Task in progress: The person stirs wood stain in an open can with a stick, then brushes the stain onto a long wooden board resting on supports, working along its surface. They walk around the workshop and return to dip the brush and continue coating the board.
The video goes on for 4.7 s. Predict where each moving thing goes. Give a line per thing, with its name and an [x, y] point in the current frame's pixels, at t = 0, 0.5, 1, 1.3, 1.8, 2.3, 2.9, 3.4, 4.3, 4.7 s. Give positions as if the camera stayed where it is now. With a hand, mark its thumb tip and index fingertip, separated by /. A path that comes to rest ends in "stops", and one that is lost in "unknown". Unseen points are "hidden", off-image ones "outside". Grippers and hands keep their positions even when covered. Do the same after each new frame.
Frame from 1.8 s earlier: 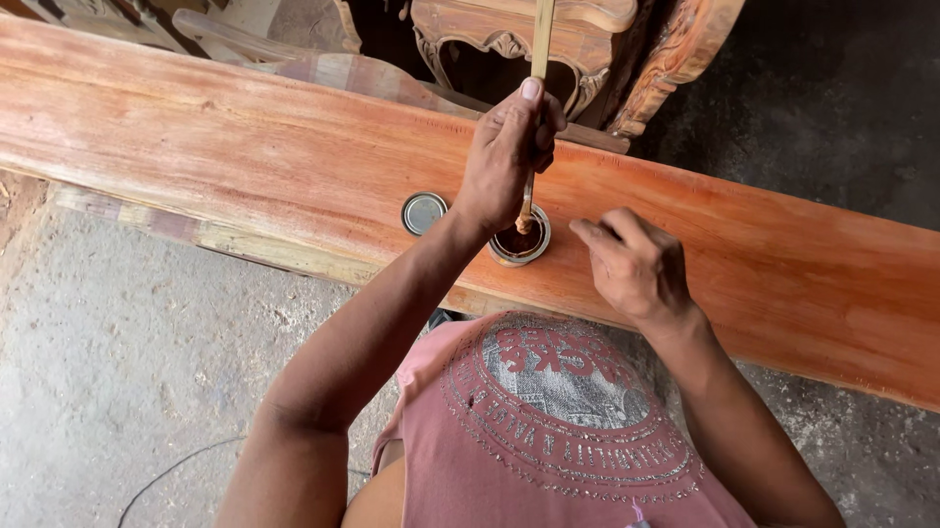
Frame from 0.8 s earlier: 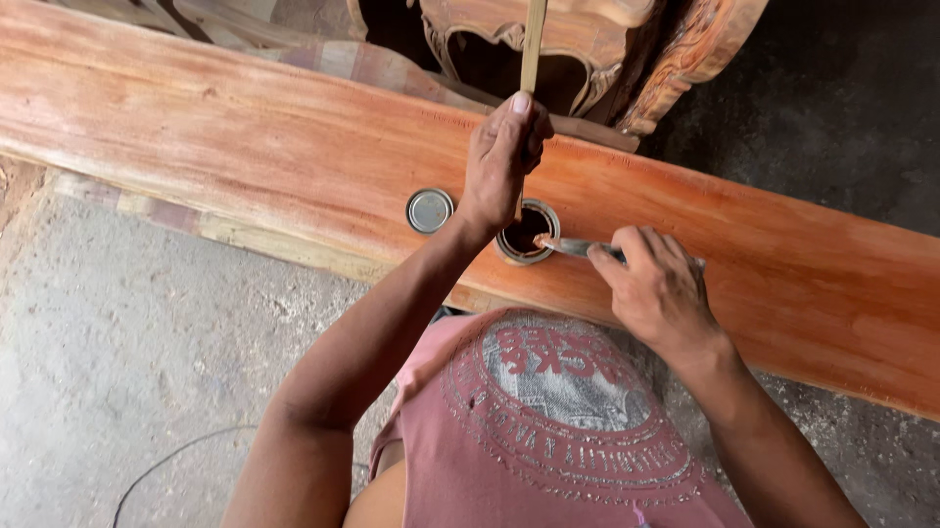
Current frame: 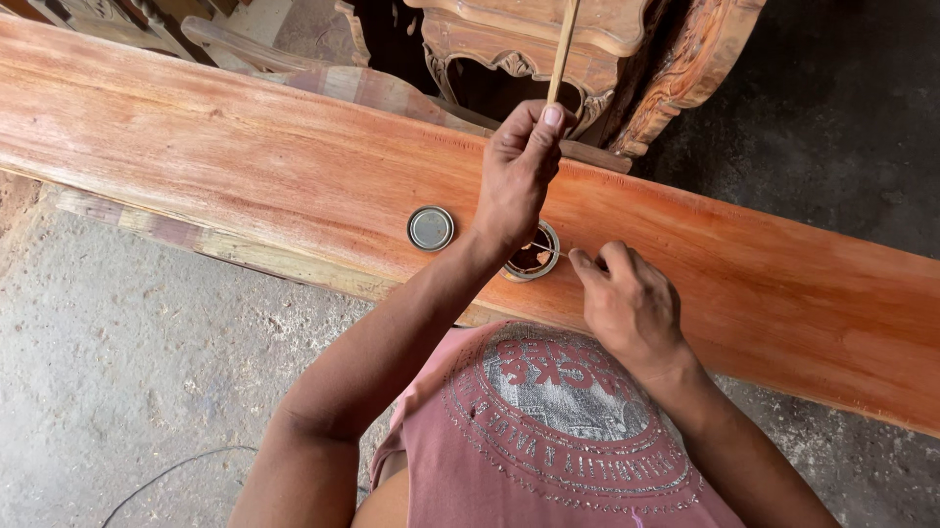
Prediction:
thin wooden stirring stick: [555, 91] [542, 85] [539, 82] [527, 79] [543, 79] [552, 81] [555, 78] [558, 75] [543, 73] [552, 71]
small knife with dark handle: [576, 258] [592, 270] [565, 244] [554, 254] [576, 247] [569, 254] [568, 253] [570, 242] [562, 248] [566, 249]
left hand: [552, 111]/[566, 127] [542, 106]/[551, 123] [543, 94]/[549, 121] [530, 93]/[541, 118] [544, 95]/[552, 124] [556, 93]/[570, 103] [558, 94]/[560, 54] [563, 90]/[558, 48] [554, 82]/[557, 61] [564, 78]/[572, 57]
right hand: [589, 271]/[575, 251] [599, 280]/[591, 268] [576, 256]/[561, 236] [573, 268]/[556, 251] [597, 260]/[582, 249] [580, 269]/[567, 253] [579, 266]/[567, 248] [584, 258]/[570, 236] [574, 257]/[562, 240] [587, 250]/[571, 236]

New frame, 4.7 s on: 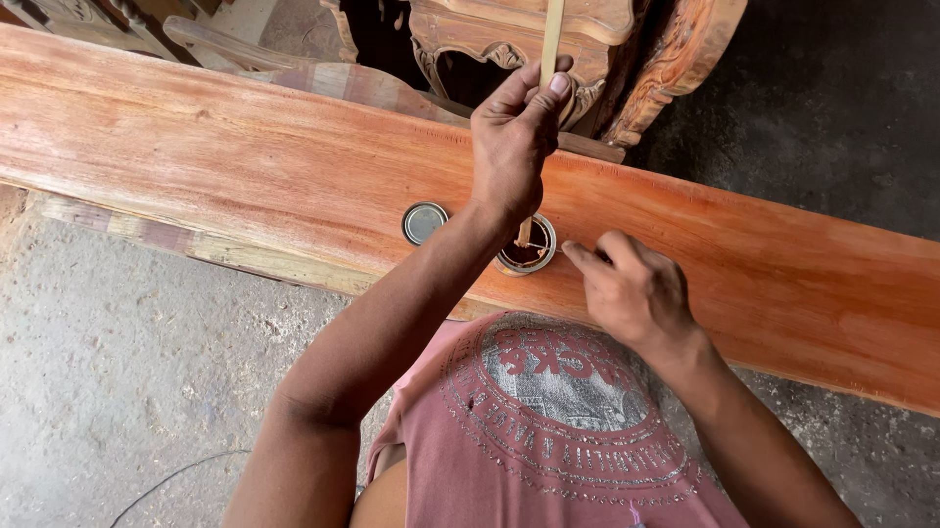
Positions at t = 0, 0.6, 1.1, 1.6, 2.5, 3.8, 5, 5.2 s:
thin wooden stirring stick: [548, 73] [526, 82] [534, 82] [495, 43] [484, 45] [483, 204] outside outside
small knife with dark handle: [567, 252] [571, 255] [595, 251] [564, 255] [566, 217] [636, 194] [597, 145] [627, 275]
round metal can lid: [425, 223] [425, 223] [425, 223] [425, 223] [425, 223] [425, 223] [405, 206] [455, 206]
left hand: [561, 80]/[568, 59] [545, 95]/[554, 82] [532, 93]/[555, 83] [498, 47]/[528, 36] [461, 31]/[502, 29] [468, 208]/[493, 184] [399, 216]/[381, 158] [435, 227]/[428, 154]
right hand: [588, 252]/[571, 239] [582, 264]/[564, 254] [614, 257]/[599, 247] [586, 254]/[558, 245] [592, 232]/[570, 224] [607, 209]/[607, 211] [579, 162]/[582, 167] [610, 284]/[611, 278]

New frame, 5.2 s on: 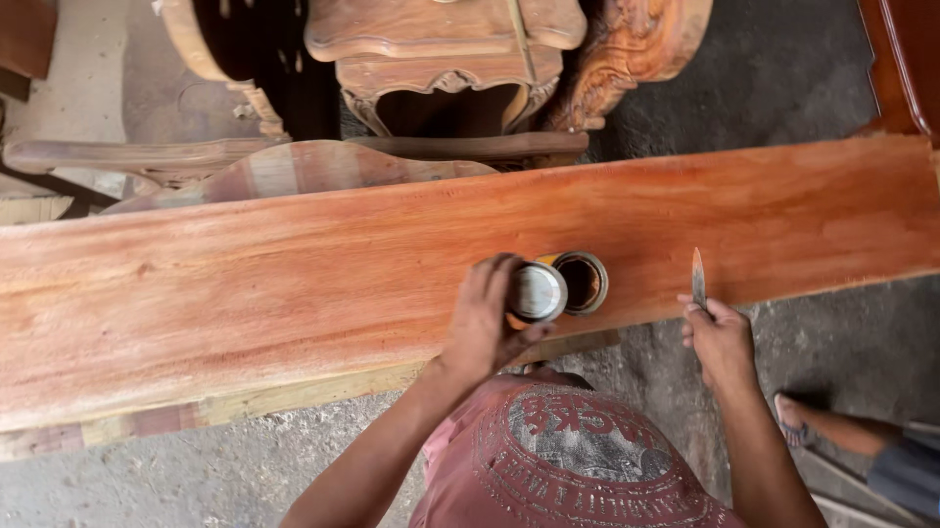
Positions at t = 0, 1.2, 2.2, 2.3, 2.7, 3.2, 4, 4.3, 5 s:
thin wooden stirring stick: [515, 15] [704, 32] outside outside outside outside outside outside [894, 28]
small knife with dark handle: [699, 287] [636, 271] [636, 271] hidden hidden hidden hidden hidden hidden
round metal can lid: [536, 292] [641, 276] hidden hidden hidden hidden hidden hidden hidden
left hand: [548, 333]/[511, 262] [628, 203]/[633, 209] outside/[931, 350] outside/[924, 299] [920, 208]/[913, 216] [872, 261]/[867, 261] [875, 94]/[858, 107] [891, 44]/[874, 55] [822, 5]/[806, 15]
right hand: [688, 301]/[681, 293] [762, 384]/[770, 370] outside outside outside outside outside outside [908, 78]/[909, 85]

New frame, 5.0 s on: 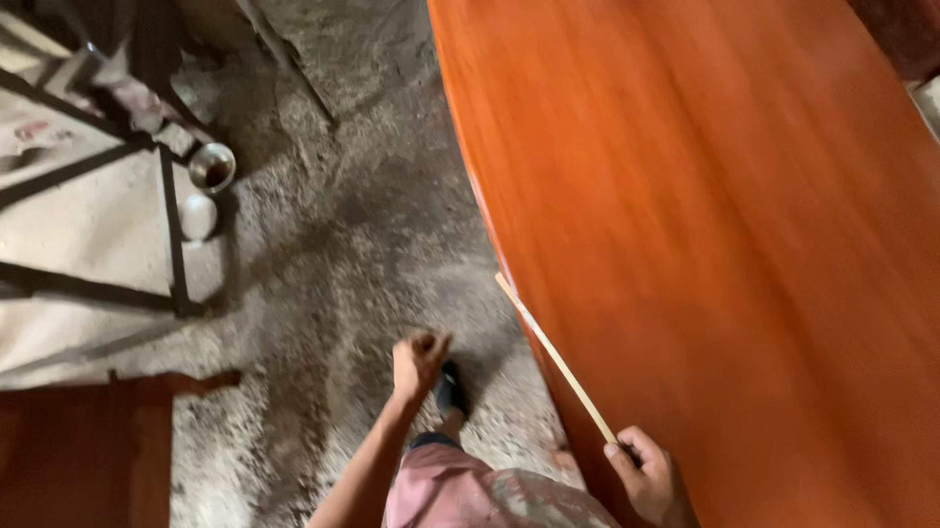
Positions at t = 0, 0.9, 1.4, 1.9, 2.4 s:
thin wooden stirring stick: [560, 364] [391, 60] outside outside outside
left hand: [450, 333]/[434, 348] [330, 85]/[324, 96] outside outside outside
right hand: [612, 444]/[620, 452] [420, 104]/[427, 109] outside outside outside

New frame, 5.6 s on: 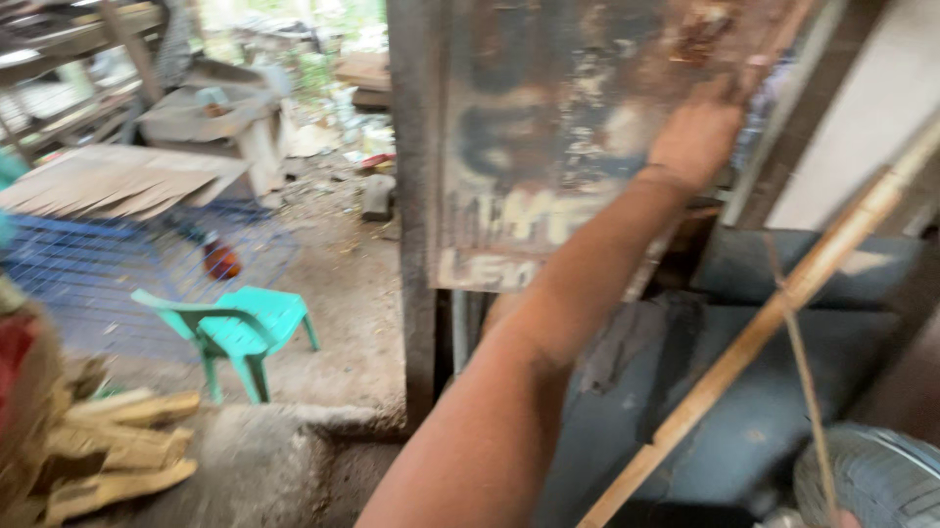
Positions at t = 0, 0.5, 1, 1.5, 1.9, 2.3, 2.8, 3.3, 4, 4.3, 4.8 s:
thin wooden stirring stick: [805, 381] [806, 369] [790, 363] [764, 353] [696, 292] [655, 156] hidden hidden hidden hidden hidden
paint-stained cabinet door: [595, 125] [594, 117] [559, 120] [516, 123] [463, 113] [480, 99] [559, 82] [556, 100] hidden hidden hidden
left hand: [789, 37]/outside [753, 93]/outside unknown

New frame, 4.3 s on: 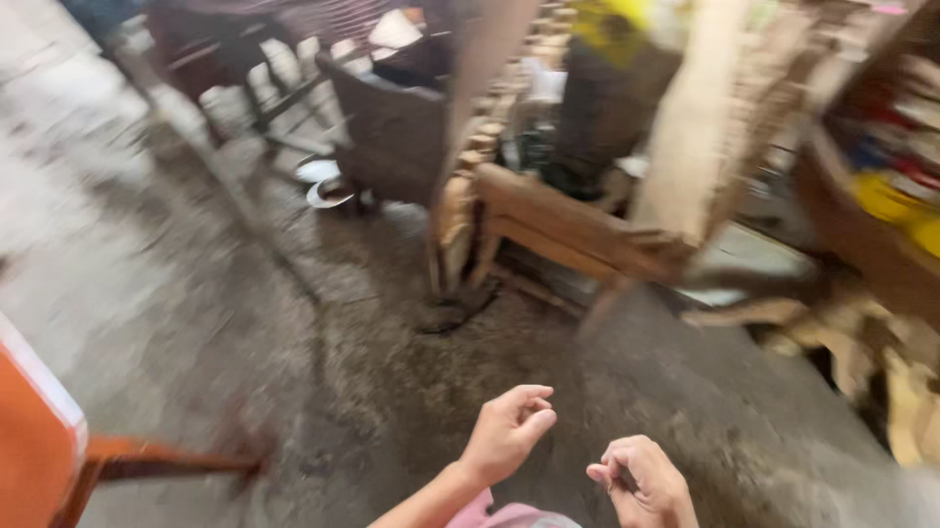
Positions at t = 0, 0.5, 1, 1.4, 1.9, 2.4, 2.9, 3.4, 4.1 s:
left hand: [550, 413]/[550, 392] [329, 347]/[324, 376] [147, 275]/[148, 288] [16, 253]/[22, 275] outside outside outside outside outside
right hand: [592, 465]/[613, 468] [394, 333]/[400, 327] [182, 240]/[177, 235] [20, 231]/[29, 215] [35, 163]/[40, 151] outside outside outside outside

